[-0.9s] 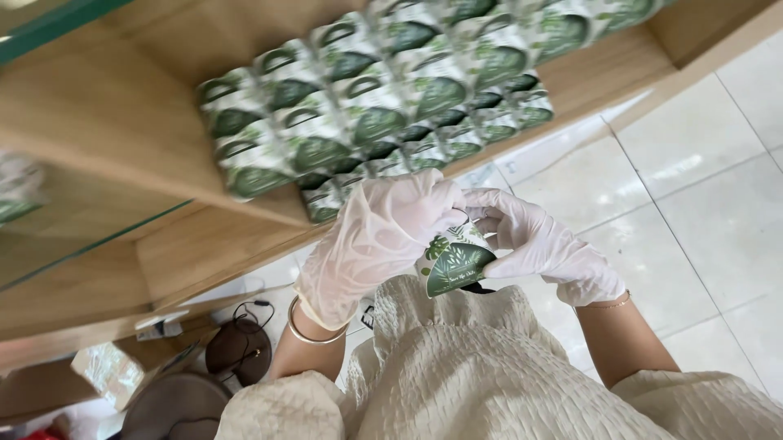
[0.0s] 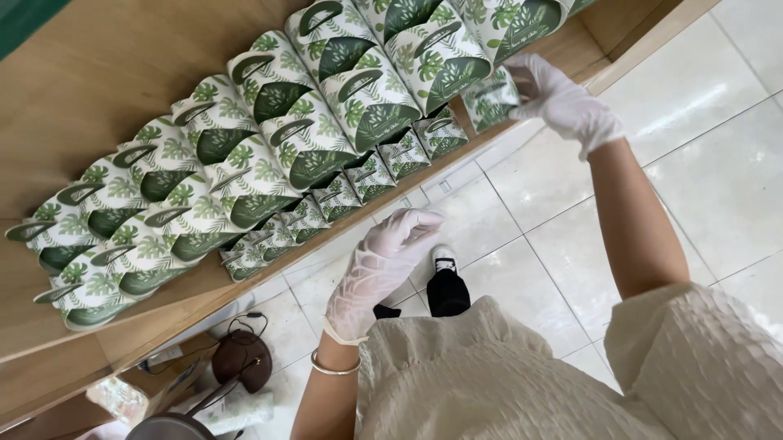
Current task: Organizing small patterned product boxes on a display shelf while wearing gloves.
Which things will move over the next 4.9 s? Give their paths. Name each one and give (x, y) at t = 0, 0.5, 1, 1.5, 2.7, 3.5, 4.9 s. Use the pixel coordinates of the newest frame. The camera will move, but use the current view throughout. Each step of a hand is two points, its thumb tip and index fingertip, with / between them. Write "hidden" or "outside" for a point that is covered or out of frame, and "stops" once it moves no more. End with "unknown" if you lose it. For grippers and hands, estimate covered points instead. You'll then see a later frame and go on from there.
small green and white leaf-patterned box: hidden hidden hidden hidden (38, 283) (83, 294) (555, 181)
left hand: (435, 240)/(435, 223) (407, 252)/(406, 239) (394, 257)/(394, 242) (392, 258)/(390, 244) outside (26, 256)/(23, 246) (479, 258)/(473, 223)
right hand: (509, 120)/(497, 65) (456, 88)/(449, 71) (445, 72)/(444, 56) (483, 90)/(494, 47) (255, 295)/(235, 302) (235, 287)/(199, 215) (558, 200)/(546, 147)

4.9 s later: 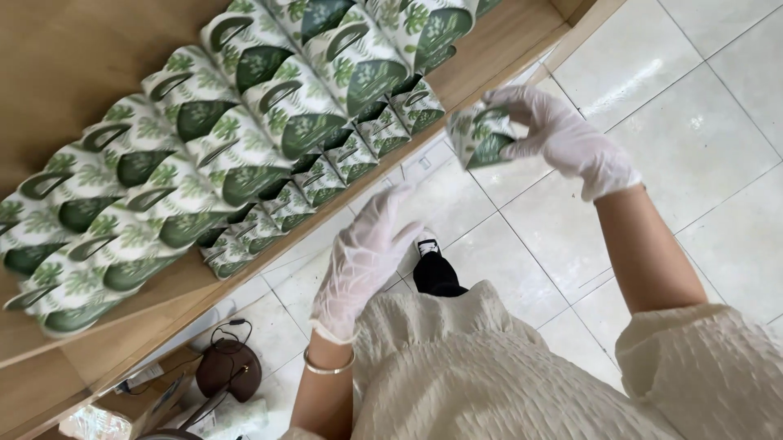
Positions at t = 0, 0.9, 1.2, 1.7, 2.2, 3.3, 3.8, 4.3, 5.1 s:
small green and white leaf-patterned box: (481, 136) (418, 104) (417, 106) (504, 167) stops
small green and white leaf-patterned box: hidden hidden hidden hidden outside hidden (17, 408) (319, 383) (518, 218)
left hand: (421, 228)/(409, 191) (381, 271)/(373, 249) (380, 274)/(370, 250) (370, 278)/(356, 255) (298, 317)/(290, 304) unknown
right hand: (500, 160)/(482, 106) (442, 114)/(428, 76) (442, 110)/(430, 73) (460, 138)/(469, 87) (348, 252)/(332, 245) (155, 361)/(126, 374) outside/(36, 331) (364, 394)/(314, 298) (535, 243)/(516, 184)

